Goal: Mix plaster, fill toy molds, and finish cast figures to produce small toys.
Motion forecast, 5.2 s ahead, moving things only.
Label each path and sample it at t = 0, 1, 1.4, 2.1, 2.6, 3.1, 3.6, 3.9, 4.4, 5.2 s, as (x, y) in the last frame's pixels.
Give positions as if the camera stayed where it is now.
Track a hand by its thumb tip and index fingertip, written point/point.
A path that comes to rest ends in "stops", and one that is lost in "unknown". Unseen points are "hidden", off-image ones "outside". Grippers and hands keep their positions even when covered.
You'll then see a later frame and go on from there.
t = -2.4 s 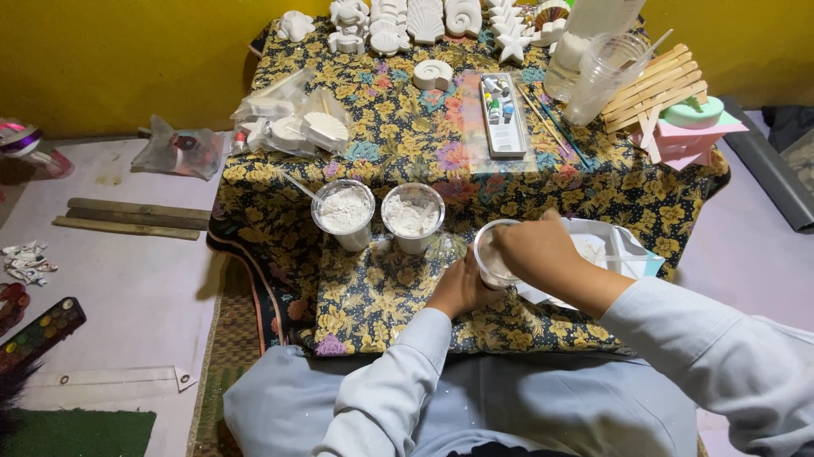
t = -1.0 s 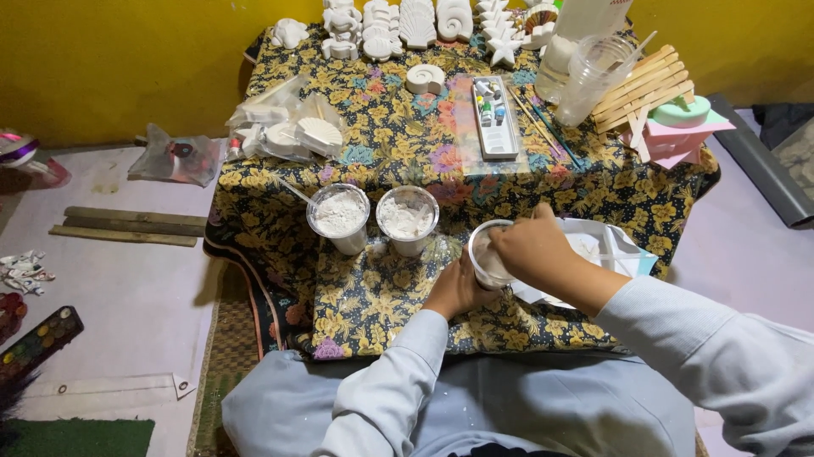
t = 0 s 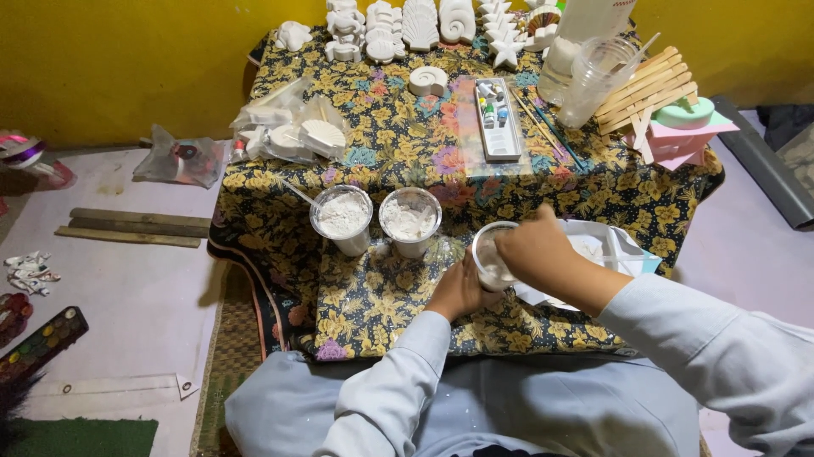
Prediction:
clear plastic mixing cup: (493, 256) (491, 272) (497, 274) (498, 270) stops
wooden stirring stick: hidden hidden hidden (499, 267) (516, 260) hidden hidden hidden hidden hidden
right hand: (515, 248)/(511, 251) (493, 268)/(497, 268) (511, 261)/(516, 266) (502, 268)/(505, 274) (511, 273)/(518, 276) (517, 276)/(515, 272) (504, 268)/(508, 274) (519, 274)/(517, 272) (509, 273)/(511, 278) (522, 264)/(519, 265)

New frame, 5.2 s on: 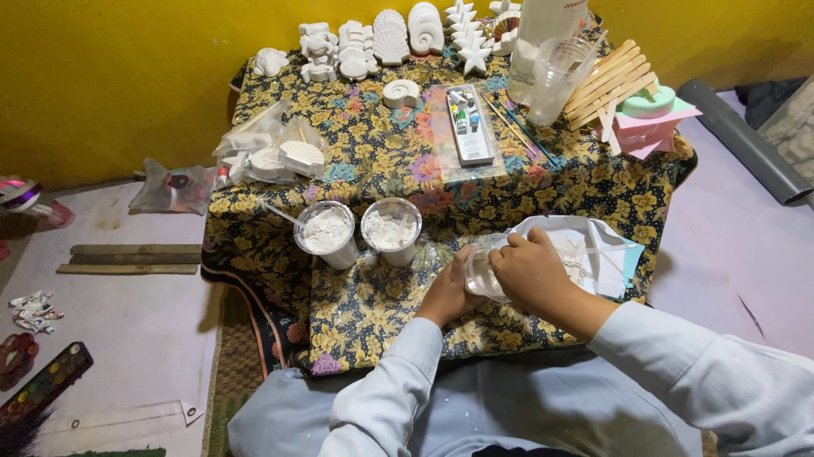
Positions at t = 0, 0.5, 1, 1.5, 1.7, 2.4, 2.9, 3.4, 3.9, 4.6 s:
right hand: (505, 264)/(503, 266) (509, 275)/(506, 279) (517, 281)/(505, 273) (508, 273)/(505, 276) (511, 272)/(507, 273) (510, 266)/(502, 267) (508, 272)/(501, 274) (507, 271)/(499, 272) (501, 268)/(497, 269) (532, 279)/(520, 274)

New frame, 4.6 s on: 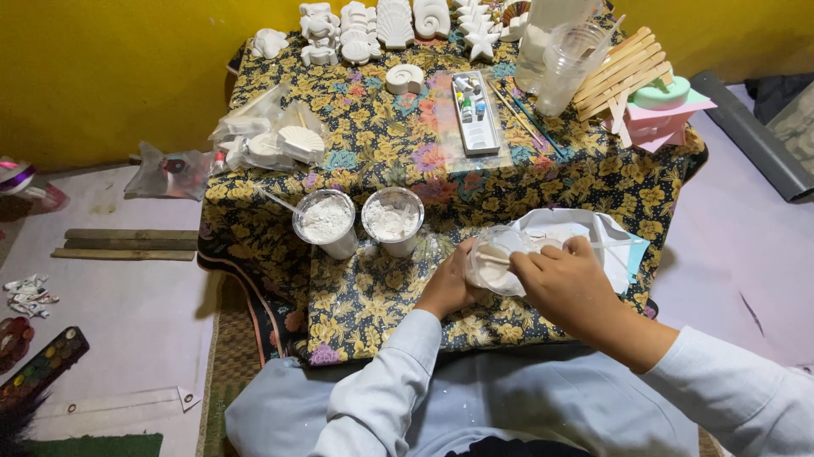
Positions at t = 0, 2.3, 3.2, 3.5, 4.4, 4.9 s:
clear plastic mixing cup: (493, 260) (479, 250) hidden hidden hidden hidden
pink star silicone mold: (658, 136) (658, 136) (658, 136) (658, 136) (681, 149) (699, 164)
pink square silicone mold: (669, 110) (669, 110) (669, 110) (694, 122) (682, 119) (682, 116)
mint green silicone mold: (660, 91) (660, 91) (660, 91) (660, 91) (678, 101) (677, 100)
left hand: (493, 287)/(479, 242) (494, 290)/(461, 233) (654, 198)/(683, 185) (667, 183)/(704, 166) (649, 164)/(695, 139) (646, 163)/(682, 139)
right hand: (536, 272)/(524, 267) outside (708, 142)/(703, 136) (694, 144)/(698, 137) (705, 158)/(715, 150) (735, 182)/(748, 177)

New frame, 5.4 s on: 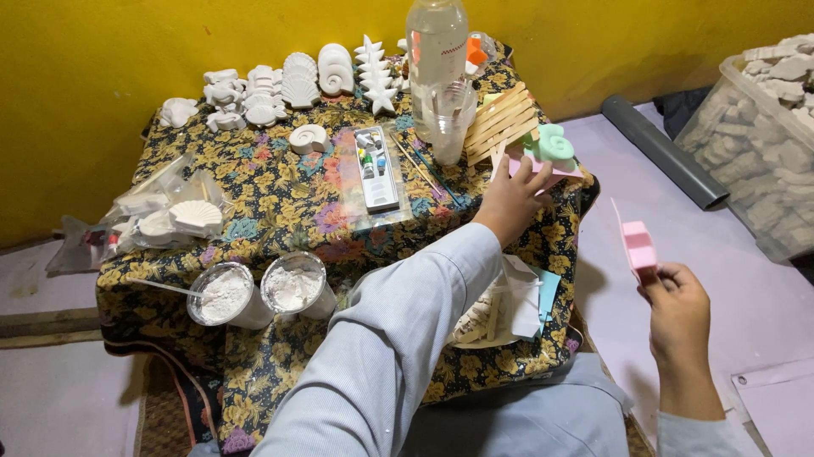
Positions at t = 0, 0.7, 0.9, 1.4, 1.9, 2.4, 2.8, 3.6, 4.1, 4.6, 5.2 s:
clear plastic mixing cup: hidden (398, 290) (398, 290) (398, 290) (392, 314) (381, 286) (375, 298) (375, 290) stops
pink star silicone mold: (635, 244) (611, 300) (540, 350) (330, 405) (346, 381) (389, 360) stops
pink square silicone mold: (547, 170) (528, 191) stops
mint green silicone mold: (553, 146) (544, 164) stops
plaster-coated plastic spoon: (514, 290) (514, 290) (514, 290) (514, 290) (514, 290) (514, 290) (514, 290) (520, 306) (512, 316) (518, 309) (526, 312)
left hand: (529, 216)/(552, 200) (558, 247)/(565, 236) (474, 376)/(455, 293) (309, 410)/(316, 407) (328, 378)/(333, 376) (350, 346)/(337, 324) (396, 319)/(355, 270) (401, 314)/(355, 269) (401, 314)/(354, 271) (400, 315)/(352, 269) (393, 326)/(341, 297)
right hand: (643, 265)/(647, 267) (608, 316)/(594, 298) (518, 377)/(519, 338) (403, 371)/(424, 336) (408, 314)/(402, 296) (398, 284)/(392, 269) (397, 295)/(391, 275) (549, 304)/(548, 297) (516, 330)/(515, 323) (533, 321)/(532, 317) (565, 317)/(560, 313)

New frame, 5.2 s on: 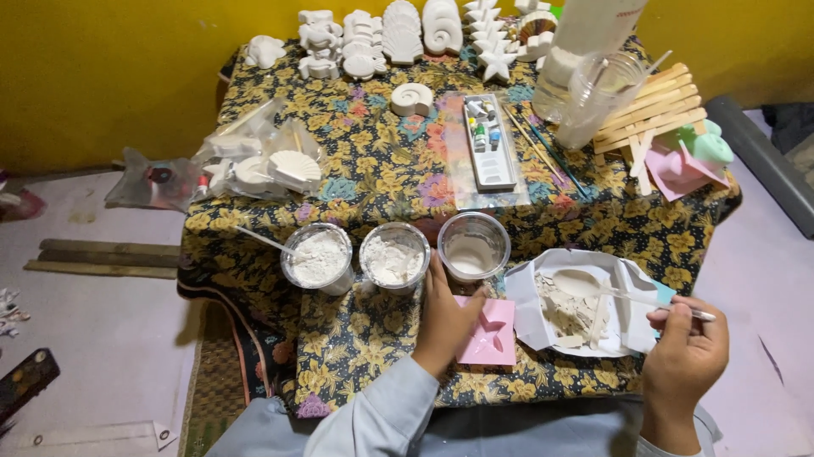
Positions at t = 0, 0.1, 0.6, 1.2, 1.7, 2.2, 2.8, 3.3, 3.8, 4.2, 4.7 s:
plaster-coated plastic spoon: (621, 294) (622, 292) (644, 287) (609, 292) (603, 294) (594, 287) (566, 288) (569, 276) (579, 292) (575, 282) (570, 289)
wooden stirring stick: hidden hidden hidden hidden hidden hidden (606, 296) (624, 288) (598, 296) (577, 301) (581, 292)
left hand: (487, 287)/(430, 252) (483, 306)/(433, 269) (587, 268)/(567, 242) (589, 283)/(598, 262) (582, 275)/(587, 259) (600, 289)/(599, 268) (571, 272)/(587, 255) (570, 289)/(580, 259) (575, 306)/(589, 317) (566, 300)/(573, 315) (567, 304)/(572, 317)
right hand: (684, 304)/(676, 299) (687, 305)/(679, 299) (711, 315)/(703, 312) (620, 315)/(609, 311) (613, 314)/(610, 304) (594, 325)/(594, 320) (606, 339)/(602, 315) (626, 312)/(626, 294) (609, 325)/(617, 315) (586, 332)/(592, 320) (594, 321)/(597, 308)

